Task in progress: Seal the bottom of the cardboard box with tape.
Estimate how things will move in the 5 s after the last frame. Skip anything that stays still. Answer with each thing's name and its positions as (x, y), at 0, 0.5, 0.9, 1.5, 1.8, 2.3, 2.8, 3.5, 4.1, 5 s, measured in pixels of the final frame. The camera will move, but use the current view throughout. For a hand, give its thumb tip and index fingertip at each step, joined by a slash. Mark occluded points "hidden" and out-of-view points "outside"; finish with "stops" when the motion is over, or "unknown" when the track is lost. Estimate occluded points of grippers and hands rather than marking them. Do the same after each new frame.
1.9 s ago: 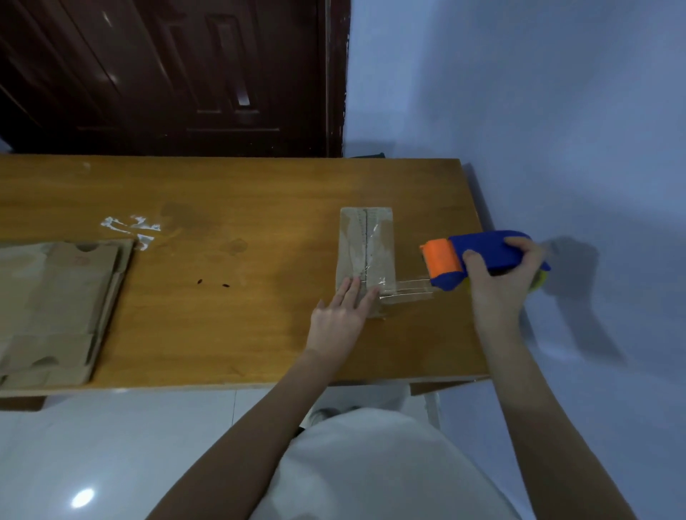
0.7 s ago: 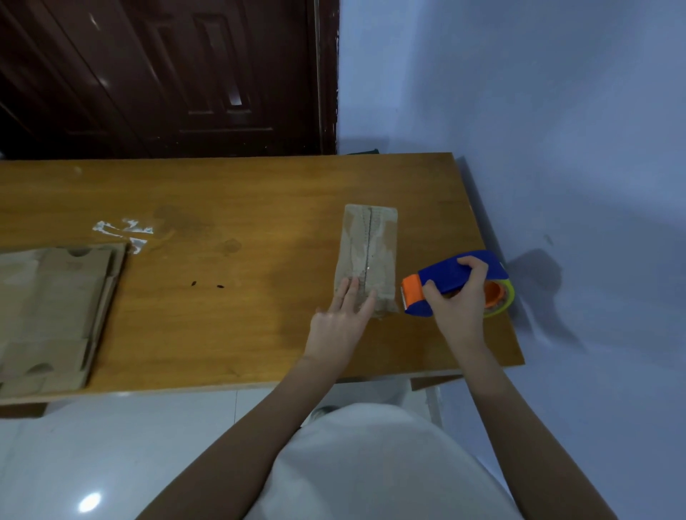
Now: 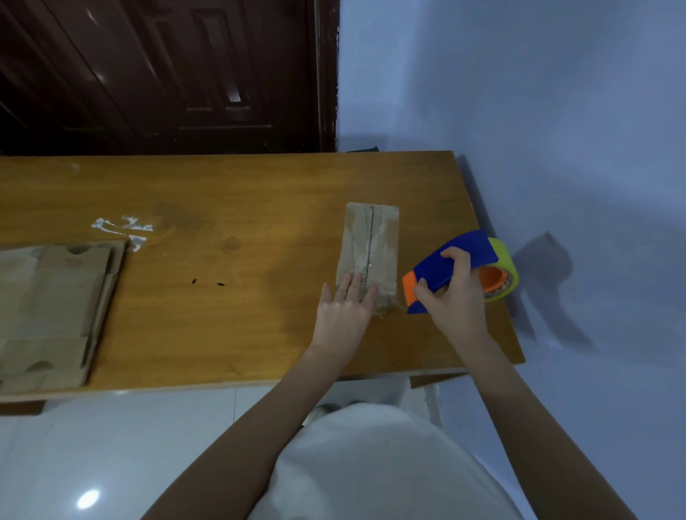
blue and orange tape dispenser with yellow roll: (460, 272) (454, 312) (461, 277) (480, 292) (490, 288) (492, 299) (473, 319) (460, 308) stops
small taped cardboard box: (369, 254) (369, 254) (369, 254) (369, 254) (369, 254) (369, 254) (369, 254) (369, 254) (369, 254) (355, 256)
left hand: (348, 332)/(364, 297) (344, 329)/(359, 293) (357, 310)/(363, 292) (441, 310)/(430, 262) (465, 319)/(456, 279) (465, 277)/(463, 269) (467, 265)/(458, 256) (450, 236)/(458, 237) (328, 276)/(323, 261) (327, 304)/(331, 281)
right hand: (421, 280)/(440, 253) (414, 322)/(428, 292) (416, 273)/(441, 242) (450, 260)/(476, 249) (469, 245)/(486, 237) (487, 252)/(484, 251) (497, 263)/(464, 291) (477, 264)/(457, 289) (415, 278)/(410, 260) (397, 290)/(393, 276)

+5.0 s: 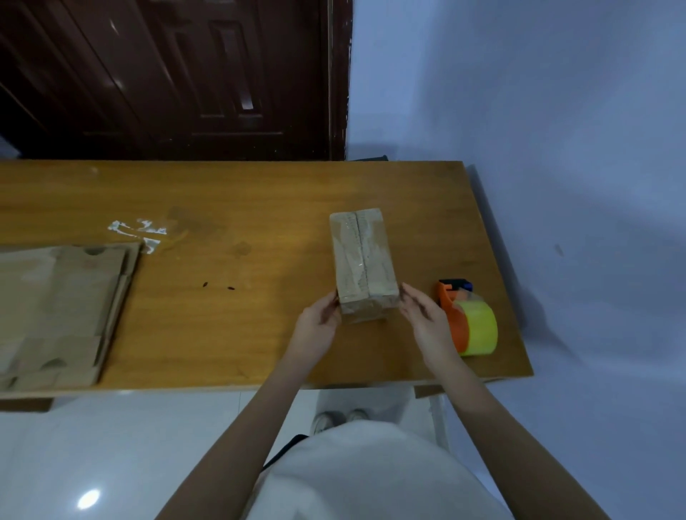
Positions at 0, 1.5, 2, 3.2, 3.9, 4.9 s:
small taped cardboard box: (363, 264) (359, 276) (361, 276) (358, 276) (361, 276) (363, 278)
left hand: (335, 311)/(339, 288) (359, 326)/(326, 293) (346, 332)/(331, 301) (359, 323)/(331, 303) (350, 322)/(330, 303) unknown
right hand: (405, 299)/(401, 284) (370, 320)/(387, 283) (367, 332)/(377, 291) (367, 319)/(378, 297) (370, 317)/(377, 295) unknown

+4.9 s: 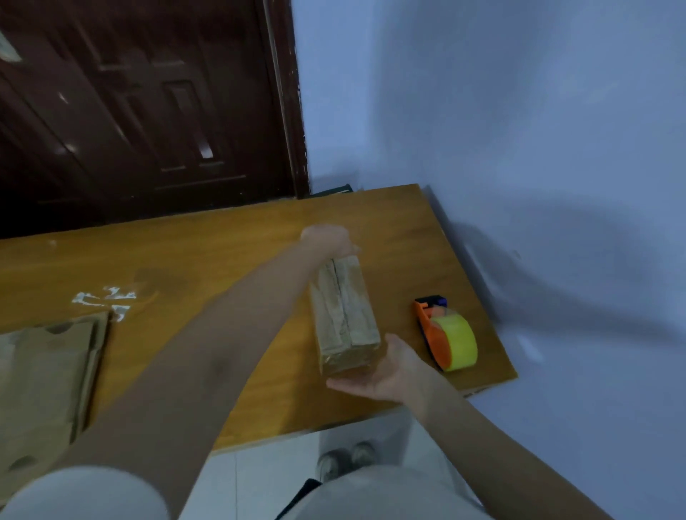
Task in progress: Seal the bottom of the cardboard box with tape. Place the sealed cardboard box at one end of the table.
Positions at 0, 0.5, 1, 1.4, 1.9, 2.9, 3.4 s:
small taped cardboard box: (343, 310) (344, 311) (304, 260) (187, 261) (22, 402) outside outside

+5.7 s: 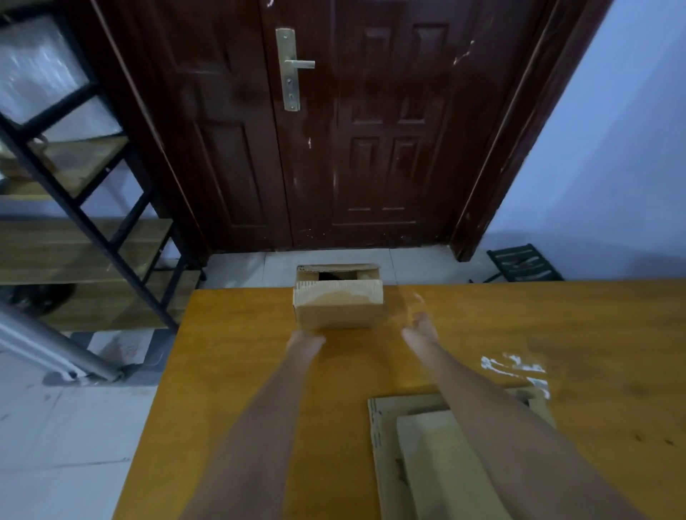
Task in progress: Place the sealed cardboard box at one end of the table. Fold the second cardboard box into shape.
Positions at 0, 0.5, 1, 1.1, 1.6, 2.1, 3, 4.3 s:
cardboard box with notched flaps: (461, 472) (461, 472) (487, 494) (486, 495) (483, 490) (525, 484) outside outside
right hand: (411, 336)/(414, 316) (495, 396)/(510, 375) (560, 494)/(577, 474) (563, 503)/(580, 480) (539, 490)/(585, 470) (584, 505)/(634, 504) outside outside

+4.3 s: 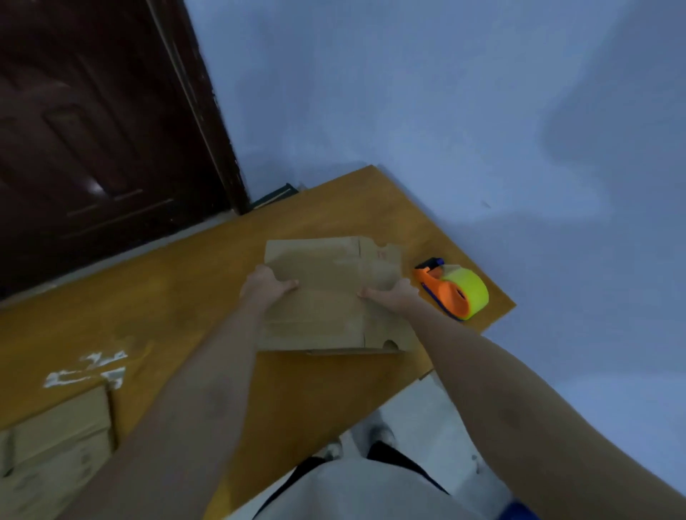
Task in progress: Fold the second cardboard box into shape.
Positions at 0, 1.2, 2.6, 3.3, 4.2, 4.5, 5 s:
cardboard box with notched flaps: (332, 295) (317, 267) (335, 275) (350, 276) stops
left hand: (298, 281)/(266, 277) (281, 276)/(259, 284) (269, 290)/(278, 285) (289, 270)/(281, 256) (287, 256)/(274, 231) (295, 276)/(254, 268) (304, 283)/(289, 271)
right hand: (356, 288)/(406, 282) (353, 251)/(345, 229) (380, 222)/(368, 217) (377, 233)/(366, 203) (386, 242)/(376, 199) (393, 215)/(373, 210) (388, 220)/(373, 208)

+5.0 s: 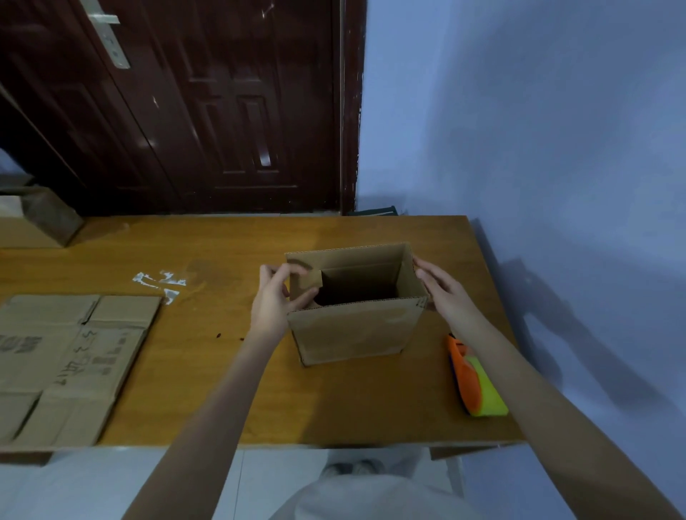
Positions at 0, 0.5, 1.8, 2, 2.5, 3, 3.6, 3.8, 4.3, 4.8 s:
cardboard box with notched flaps: (355, 306) (353, 303) (352, 305) (351, 304) (350, 307) (349, 308) (348, 310) (348, 310) (350, 309) (351, 291)
left hand: (314, 292)/(304, 276) (329, 306)/(310, 265) (273, 272)/(297, 281) (294, 305)/(292, 281) (301, 299)/(281, 270) (302, 294)/(286, 248) (302, 291)/(300, 272) (300, 284)/(300, 273) (304, 288)/(294, 290) (299, 293)/(297, 251)
right hand: (417, 271)/(411, 254) (410, 276)/(404, 258) (422, 280)/(410, 273) (404, 310)/(406, 277) (395, 303)/(410, 260) (392, 304)/(405, 252) (402, 288)/(399, 273) (402, 286)/(400, 274) (399, 297)/(398, 288) (405, 297)/(401, 255)

